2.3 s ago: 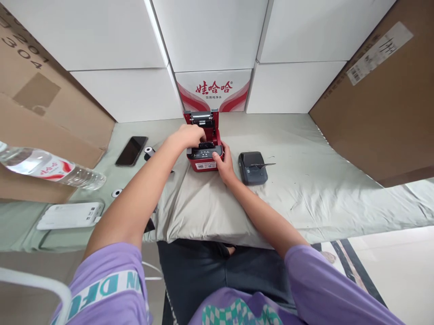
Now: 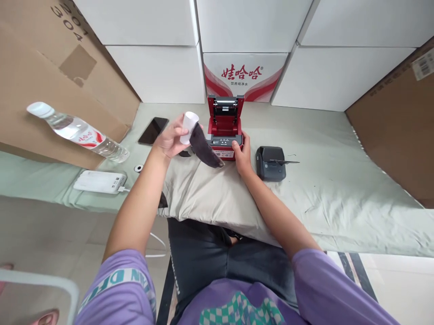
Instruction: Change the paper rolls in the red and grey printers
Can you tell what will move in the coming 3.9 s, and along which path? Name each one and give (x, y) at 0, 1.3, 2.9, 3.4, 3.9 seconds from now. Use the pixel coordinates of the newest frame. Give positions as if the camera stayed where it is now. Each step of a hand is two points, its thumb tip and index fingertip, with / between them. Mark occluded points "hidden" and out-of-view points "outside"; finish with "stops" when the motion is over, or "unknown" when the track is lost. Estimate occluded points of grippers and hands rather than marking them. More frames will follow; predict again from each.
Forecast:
white paper roll with dark tail: (189, 127) (190, 125) (224, 132) (225, 133) hidden
left hand: (189, 128)/(192, 122) (193, 103)/(205, 120) (229, 132)/(227, 133) (237, 100)/(231, 114) (241, 116)/(227, 130)

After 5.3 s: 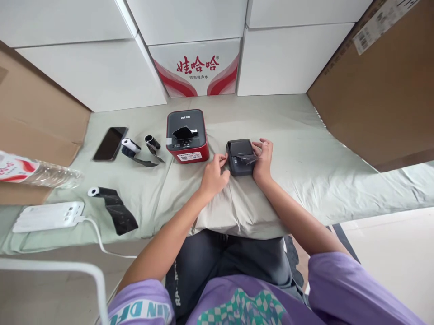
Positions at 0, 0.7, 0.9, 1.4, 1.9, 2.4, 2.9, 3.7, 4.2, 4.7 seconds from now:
black-and-white paper roll: (130, 148) (130, 148) (130, 148) (130, 148) (130, 148) (130, 148) (130, 148) (130, 148) (99, 124) (189, 119)
dark grey paper roll: hidden (240, 152) (242, 149) (242, 148) (242, 148) (242, 147) (202, 140) (134, 171) stops
left hand: (225, 173)/(228, 161) (226, 154)/(231, 140) (233, 147)/(240, 147) (237, 146)/(240, 148) (233, 147)/(238, 148) (233, 148)/(242, 145) (199, 146)/(205, 137) (117, 152)/(110, 147) (112, 124)/(99, 118) (184, 121)/(202, 123)

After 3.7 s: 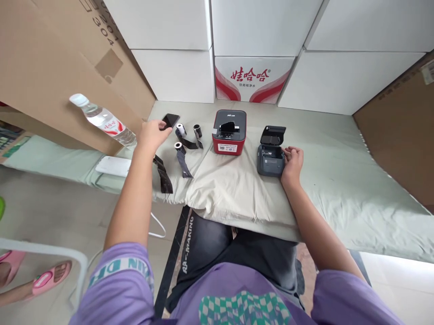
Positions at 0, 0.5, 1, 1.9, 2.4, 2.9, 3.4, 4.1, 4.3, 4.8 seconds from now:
black-and-white paper roll: (180, 131) (172, 107) (242, 115) (273, 146) (272, 150) (272, 150) (271, 154) hidden hidden hidden
left hand: (174, 131)/(170, 126) (181, 109)/(172, 103) (239, 115)/(251, 120) (270, 151)/(271, 145) (265, 151)/(270, 149) (264, 150)/(269, 147) (269, 153)/(270, 153) (264, 150)/(268, 154) (264, 149)/(264, 147) (265, 155)/(266, 145)
right hand: (294, 148)/(291, 149) (293, 148)/(290, 150) (294, 150)/(293, 150) (276, 151)/(276, 144) (277, 154)/(276, 149) (277, 154)/(277, 149) (298, 147)/(291, 149) (281, 145)/(277, 146) (278, 155)/(279, 144) (277, 156)/(277, 142)

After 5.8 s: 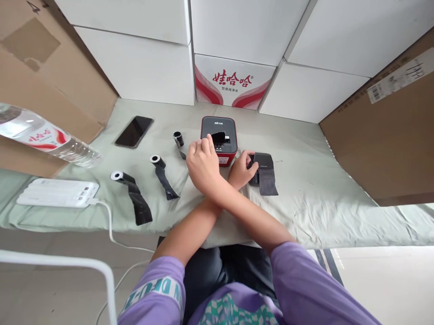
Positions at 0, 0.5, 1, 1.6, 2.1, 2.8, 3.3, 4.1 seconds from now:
white paper roll with dark tail: hidden hidden hidden hidden (218, 137) (218, 131) (164, 134) hidden
right hand: (193, 153)/(176, 144) (201, 149)/(197, 151) (205, 151)/(199, 153) (210, 150)/(201, 149) (231, 123)/(221, 127) (223, 133)/(219, 133) (163, 138)/(160, 135) (123, 167)/(124, 163)

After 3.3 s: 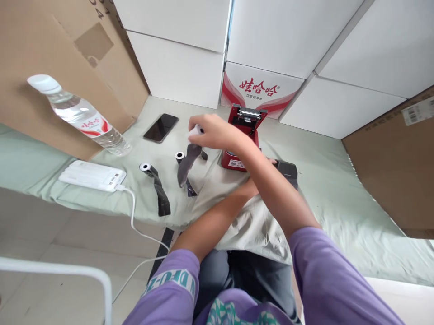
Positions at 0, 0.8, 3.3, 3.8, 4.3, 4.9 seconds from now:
white paper roll with dark tail: (196, 135) hidden (192, 157) stops
wide black paper roll: (149, 170) (150, 170) (242, 144) hidden hidden hidden
right hand: (195, 138)/(191, 134) (153, 160)/(154, 156) (251, 119)/(247, 120) (252, 143)/(251, 124) unknown

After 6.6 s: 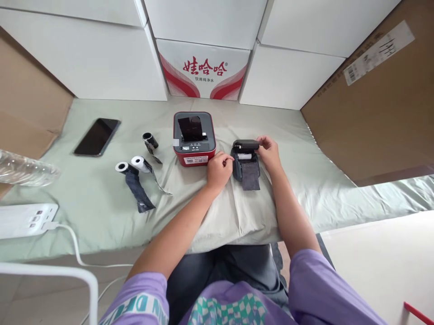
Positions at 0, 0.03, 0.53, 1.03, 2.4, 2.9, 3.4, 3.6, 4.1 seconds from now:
black-and-white paper roll: (245, 156) (245, 156) (245, 157) (249, 156) (160, 167) (165, 168) (169, 169) stops
dark grey paper roll: (127, 169) (127, 169) (127, 169) (127, 169) (127, 169) (126, 170) (251, 124) (269, 135) (251, 151)
right hand: (253, 145)/(257, 145) (253, 144)/(257, 146) (248, 157)/(245, 151) (251, 157)/(246, 151) (169, 167)/(160, 168) (124, 171)/(117, 174) (247, 136)/(237, 125) (275, 133)/(269, 127) (250, 157)/(256, 150)

